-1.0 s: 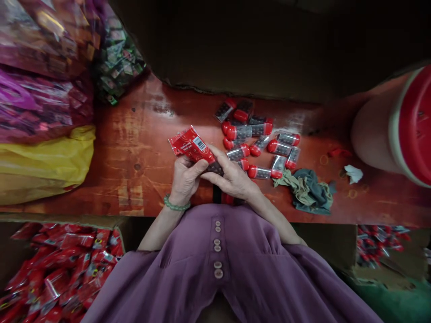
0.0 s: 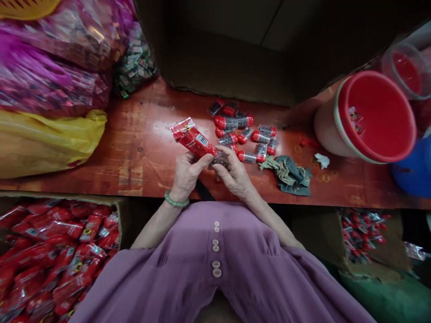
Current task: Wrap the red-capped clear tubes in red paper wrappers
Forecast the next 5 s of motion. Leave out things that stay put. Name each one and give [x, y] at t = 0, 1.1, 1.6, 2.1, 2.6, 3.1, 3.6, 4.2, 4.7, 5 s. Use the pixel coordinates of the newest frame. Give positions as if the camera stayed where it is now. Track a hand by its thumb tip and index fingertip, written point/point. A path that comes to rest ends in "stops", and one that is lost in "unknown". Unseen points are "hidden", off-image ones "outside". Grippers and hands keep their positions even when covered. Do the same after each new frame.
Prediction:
red-capped clear tube: [217, 157] [221, 152] [219, 148] [216, 144] [212, 147] [208, 147] [210, 147] [213, 138] [205, 144] [208, 144]
red printed wrapper: [199, 144] [205, 138] [206, 135] [203, 133] [196, 136] [191, 135] [197, 132] [201, 127] [191, 132] [198, 136]
left hand: [211, 155]/[211, 154] [214, 148]/[212, 147] [218, 144]/[216, 147] [212, 140]/[211, 143] [207, 140]/[204, 142] [201, 140]/[202, 139] [206, 140]/[206, 138] [207, 135]/[209, 144] [203, 136]/[205, 137] [212, 145]/[213, 143]

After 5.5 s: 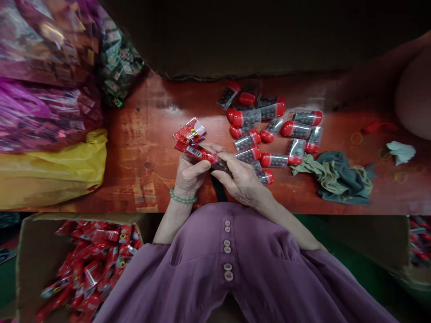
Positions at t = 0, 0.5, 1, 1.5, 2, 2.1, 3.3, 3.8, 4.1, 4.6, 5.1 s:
red printed wrapper: [199, 154] [199, 158] [205, 148] [210, 154] [211, 166] [211, 167] hidden hidden hidden hidden hidden
left hand: [212, 161]/[214, 155] [217, 170]/[221, 158] [217, 161]/[223, 154] [222, 164]/[221, 166] [221, 169]/[226, 170] [222, 171]/[226, 171] [268, 191]/[264, 169] [326, 171]/[319, 173] [292, 150]/[285, 153] [198, 139]/[199, 142] [196, 135]/[196, 137]
right hand: [212, 172]/[208, 160] [218, 168]/[218, 180] [217, 161]/[217, 164] [217, 174]/[221, 155] [218, 182]/[221, 168] [218, 183]/[220, 170] [327, 176]/[328, 163] [331, 170]/[329, 176] [321, 159]/[317, 163] [228, 150]/[242, 136] [253, 144]/[246, 134]

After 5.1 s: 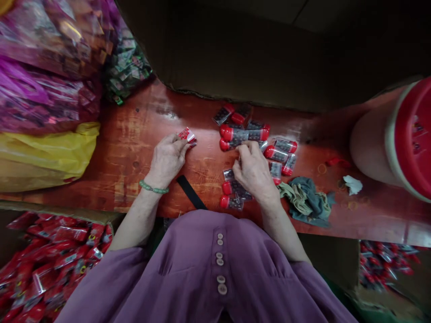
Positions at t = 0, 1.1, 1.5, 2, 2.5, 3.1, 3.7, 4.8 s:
red-capped clear tube: hidden [257, 164] [246, 170] [241, 165] [236, 165] [232, 165] [237, 160] [232, 176]
red printed wrapper: hidden [185, 140] [209, 164] [214, 165] [214, 165] [219, 172] [208, 167] [213, 176]
left hand: [189, 144]/[189, 145] [186, 142]/[185, 146] [215, 164]/[212, 167] [211, 163]/[209, 174] [213, 162]/[219, 167] [218, 174]/[226, 172] [214, 167]/[212, 170] [221, 179]/[222, 178]
right hand: [239, 161]/[234, 151] [256, 158]/[255, 152] [247, 162]/[244, 157] [244, 152]/[239, 151] [237, 153]/[235, 145] [231, 151]/[226, 150] [233, 159]/[234, 149] [222, 183]/[216, 173]

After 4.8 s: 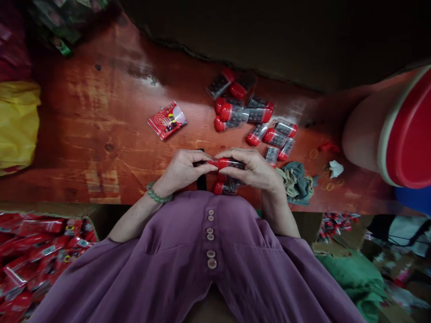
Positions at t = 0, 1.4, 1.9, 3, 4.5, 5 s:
red-capped clear tube: [230, 164] [229, 168] [226, 158] [220, 160] [208, 172] [90, 240]
red printed wrapper: [207, 163] [214, 167] [211, 156] [200, 151] [201, 167] [90, 240]
left hand: [217, 166]/[218, 165] [223, 168]/[218, 177] [216, 153]/[219, 157] [217, 160]/[214, 156] [221, 179]/[219, 172] [141, 217]/[145, 212]
right hand: [219, 171]/[212, 160] [223, 181]/[220, 166] [220, 157]/[222, 151] [221, 164]/[216, 151] [213, 187]/[219, 176] [218, 196]/[214, 193]

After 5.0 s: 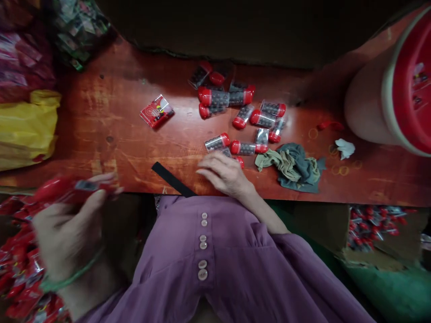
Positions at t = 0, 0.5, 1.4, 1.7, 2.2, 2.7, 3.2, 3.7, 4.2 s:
red-capped clear tube: [217, 174] [217, 174] [224, 142] [232, 135] [227, 140] [224, 141] [213, 147] [207, 151] [199, 148]
red printed wrapper: hidden hidden hidden [163, 106] [159, 104] [158, 106] [186, 136] [189, 151] [181, 143]
right hand: [200, 171]/[196, 169] [219, 183]/[218, 167] [231, 138]/[221, 134] [239, 130]/[230, 120] [233, 137]/[229, 122] [230, 136]/[224, 122] [210, 132]/[201, 129] [201, 139]/[193, 143] [195, 134]/[189, 138]

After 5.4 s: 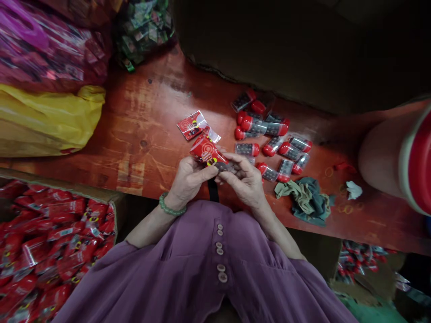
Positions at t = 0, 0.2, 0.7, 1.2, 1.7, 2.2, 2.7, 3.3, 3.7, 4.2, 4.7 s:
red-capped clear tube: [219, 161] [214, 162] [167, 184] hidden hidden hidden hidden hidden hidden hidden hidden
red printed wrapper: [208, 153] [207, 157] [163, 181] hidden hidden hidden hidden hidden hidden hidden hidden
red-capped clear tube: [242, 161] [242, 161] [242, 161] [242, 161] [242, 161] [242, 161] [262, 153] [289, 173] [250, 175] [268, 168] [253, 167]
red printed wrapper: [209, 137] [209, 137] [209, 137] [209, 137] [210, 143] [208, 147] [208, 144] [216, 150] [223, 163] [231, 171] [231, 170]
left hand: [219, 164]/[219, 160] [209, 157]/[208, 154] [169, 184]/[164, 169] [118, 188]/[106, 166] [203, 151]/[209, 148] [205, 154]/[210, 151] [208, 150]/[204, 154] [210, 153]/[206, 158] [216, 162]/[214, 167] [223, 167]/[221, 172] [233, 176]/[230, 176]
right hand: [220, 173]/[219, 156] [217, 176]/[219, 161] [195, 197]/[198, 178] [215, 149]/[209, 146] [213, 157]/[206, 156] [248, 168]/[240, 155] [261, 162]/[257, 155] [287, 179]/[290, 161] [253, 182]/[248, 164] [247, 169]/[251, 157] [231, 170]/[238, 166]

